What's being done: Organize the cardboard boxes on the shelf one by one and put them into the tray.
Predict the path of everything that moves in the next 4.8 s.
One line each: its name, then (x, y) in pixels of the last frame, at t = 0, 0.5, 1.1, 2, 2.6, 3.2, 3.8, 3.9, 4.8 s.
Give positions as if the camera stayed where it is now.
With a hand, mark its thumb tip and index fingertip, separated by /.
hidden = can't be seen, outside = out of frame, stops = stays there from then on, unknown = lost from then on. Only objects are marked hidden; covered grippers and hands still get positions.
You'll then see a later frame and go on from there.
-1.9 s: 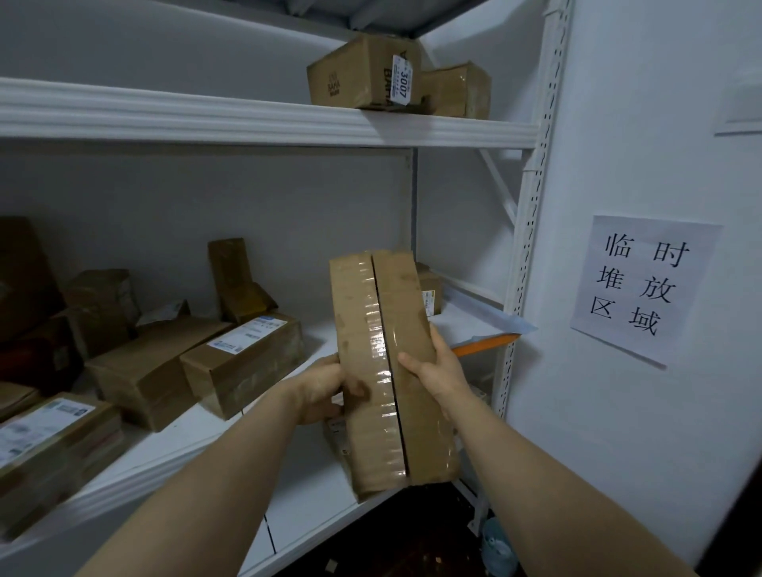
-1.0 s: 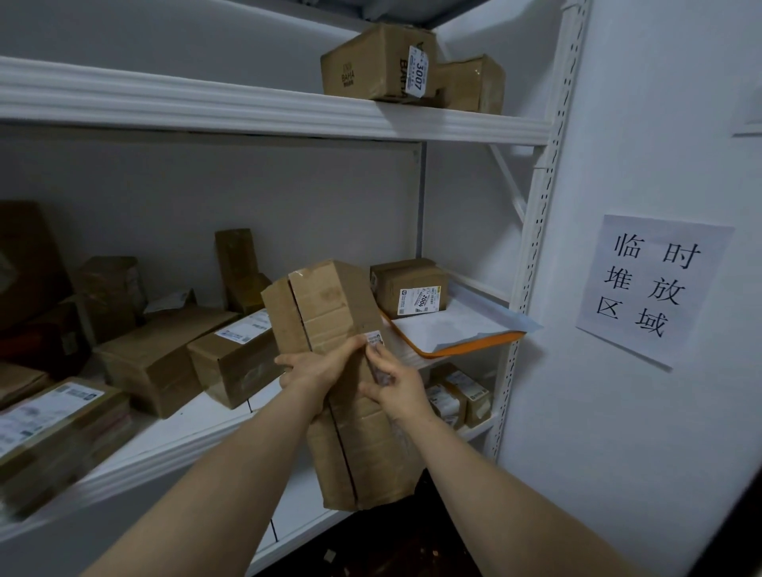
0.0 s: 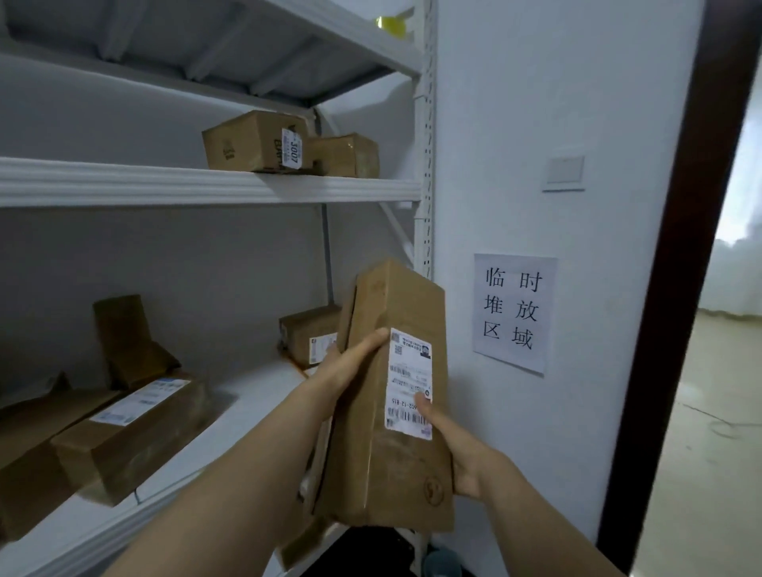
long cardboard box with split seam: (387, 399) (465, 325) (348, 191) (153, 128) (162, 100) (173, 123) stops
left hand: (394, 329)/(359, 345) (475, 344)/(423, 282) (286, 178)/(267, 190) (48, 156)/(3, 65) (89, 143)/(44, 63) (90, 324)/(94, 299) (91, 415)/(82, 411) (88, 407)/(89, 402) (73, 363)/(82, 372)
right hand: (410, 401)/(392, 429) (486, 347)/(461, 336) (334, 261)/(328, 237) (141, 141)/(158, 98) (214, 154)/(218, 136) (186, 328)/(181, 325) (171, 402)/(168, 398) (169, 387)/(168, 389) (121, 378)/(165, 353)

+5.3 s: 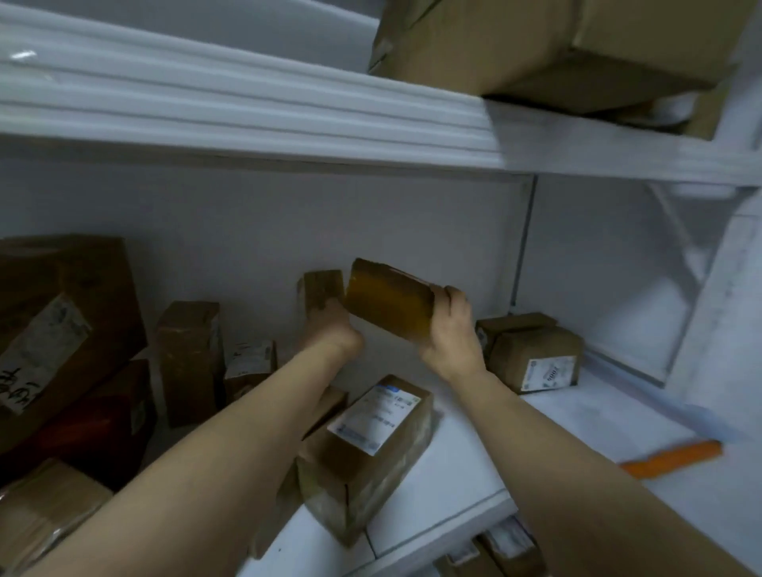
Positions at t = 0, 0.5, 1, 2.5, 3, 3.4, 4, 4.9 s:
small box with yellow tape: (391, 300) (511, 365) (573, 356) (610, 374) (576, 380) stops
left hand: (358, 336)/(343, 305) (462, 370)/(481, 311) (530, 382)/(538, 316) (614, 376)/(582, 327) (580, 379)/(551, 338) (569, 375)/(544, 330) (423, 347)/(409, 339) (285, 401)/(285, 403)
right hand: (422, 345)/(436, 288) (533, 437)/(558, 359) (597, 426)/(642, 381) (652, 344)/(648, 368) (608, 346)/(612, 366) (607, 353)/(639, 357) (444, 344)/(427, 333) (319, 391)/(323, 379)

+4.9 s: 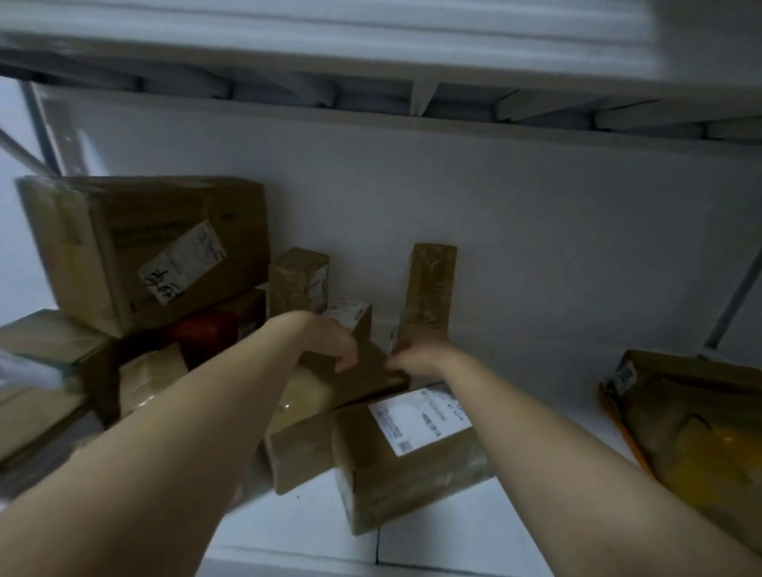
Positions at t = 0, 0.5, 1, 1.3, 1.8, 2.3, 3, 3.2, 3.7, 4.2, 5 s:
cardboard box with handwritten number label: (319, 410) (320, 418) (329, 409) (331, 410) (373, 466) (367, 497) outside outside outside outside outside
narrow box with blue-marked label: (414, 450) (415, 455) (501, 399) stops
left hand: (339, 363)/(339, 364) (323, 447)/(306, 405) (331, 417)/(312, 329) (329, 429)/(320, 325) (361, 447)/(367, 404) (344, 479)/(326, 380) (452, 415)/(426, 435) (589, 527)/(536, 511) outside outside outside/(727, 479)
right hand: (381, 365)/(393, 356) (343, 458)/(366, 375) (403, 399)/(415, 374) (378, 410)/(397, 408) (451, 432)/(438, 466) (469, 499)/(434, 513) outside outside unknown

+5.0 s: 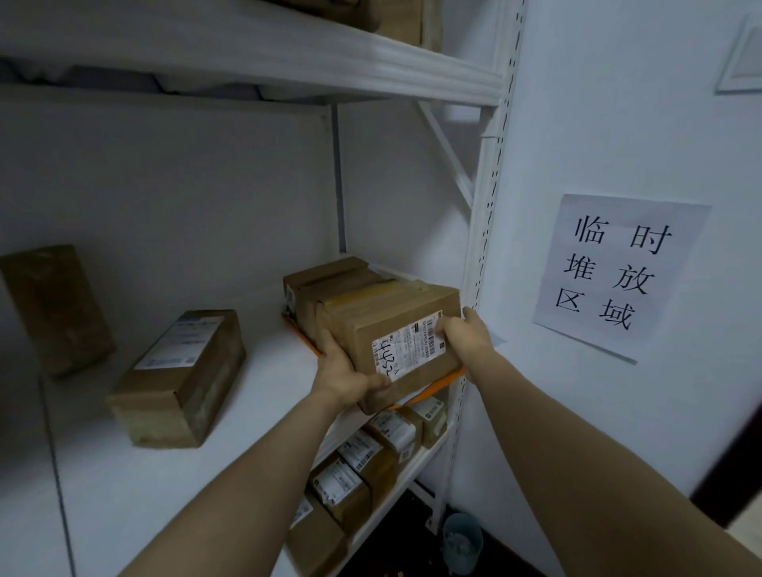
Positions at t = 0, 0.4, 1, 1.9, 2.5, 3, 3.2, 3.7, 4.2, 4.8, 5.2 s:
left hand: (392, 382)/(335, 330) (403, 375)/(352, 324) (374, 385)/(347, 356) outside outside outside outside outside outside outside outside
right hand: (438, 330)/(448, 315) (416, 312)/(441, 309) (408, 325)/(434, 329) outside outside outside outside outside outside outside outside

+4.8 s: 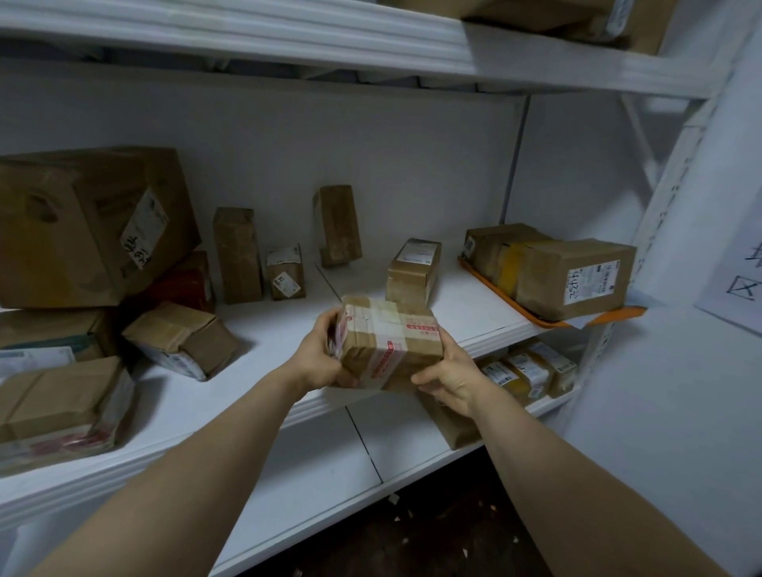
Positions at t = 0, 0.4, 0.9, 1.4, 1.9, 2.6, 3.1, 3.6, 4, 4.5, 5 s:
box with red-printed white tape: (387, 345) (426, 348) (484, 399) (494, 418) (501, 413) (475, 433) (447, 446) (434, 458) (423, 438) (420, 423) (420, 418)
left hand: (359, 380)/(351, 311) (409, 358)/(390, 337) (459, 361)/(460, 394) (485, 456)/(499, 392) (486, 403)/(486, 420) (461, 407)/(440, 412) (439, 420)/(427, 431) (428, 441)/(410, 445) (397, 454)/(394, 457) (392, 438)/(381, 438) (420, 432)/(416, 436)
right hand: (414, 386)/(412, 322) (443, 367)/(447, 348) (522, 392)/(509, 408) (544, 388)/(495, 416) (524, 411)/(506, 392) (499, 426)/(500, 437) (461, 458)/(476, 432) (438, 470)/(473, 445) (419, 456)/(451, 426) (415, 450)/(409, 426) (439, 449)/(421, 427)

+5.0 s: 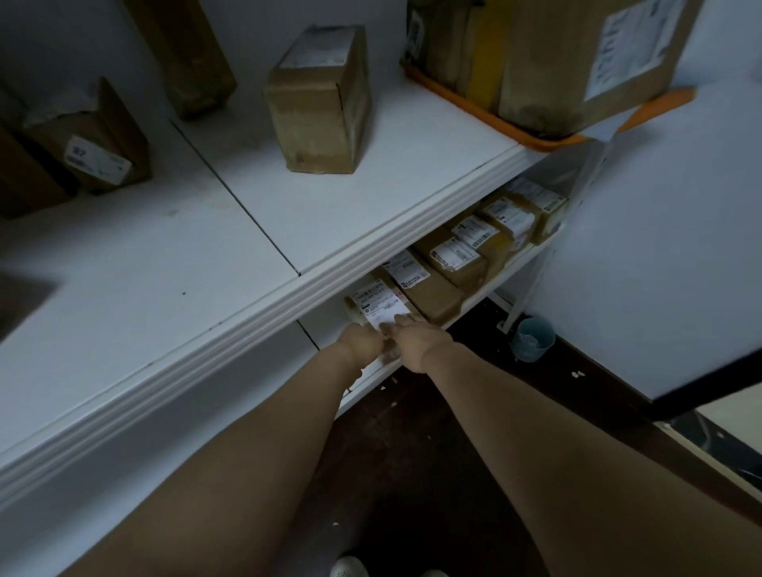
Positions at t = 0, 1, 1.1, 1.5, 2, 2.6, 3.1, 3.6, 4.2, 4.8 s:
narrow box with blue-marked label: (319, 100) (327, 92) (330, 96) (341, 99) (358, 135) (358, 193) (308, 145) (238, 193) (234, 178) (282, 201)
left hand: (380, 341)/(376, 343) (340, 76)/(282, 57) (351, 79)/(280, 44) (343, 64)/(303, 88) (349, 161)/(361, 170) (373, 278)/(285, 152) (251, 235)/(133, 31) (119, 115)/(160, 204) (151, 232)/(123, 163) (224, 307)/(92, 88)
right hand: (409, 352)/(383, 327) (389, 114)/(366, 89) (387, 115)/(367, 94) (382, 121)/(373, 117) (404, 131)/(399, 141) outside/(464, 119) (338, 153)/(383, 122) (267, 302)/(342, 152) (293, 205)/(302, 179) outside/(352, 81)

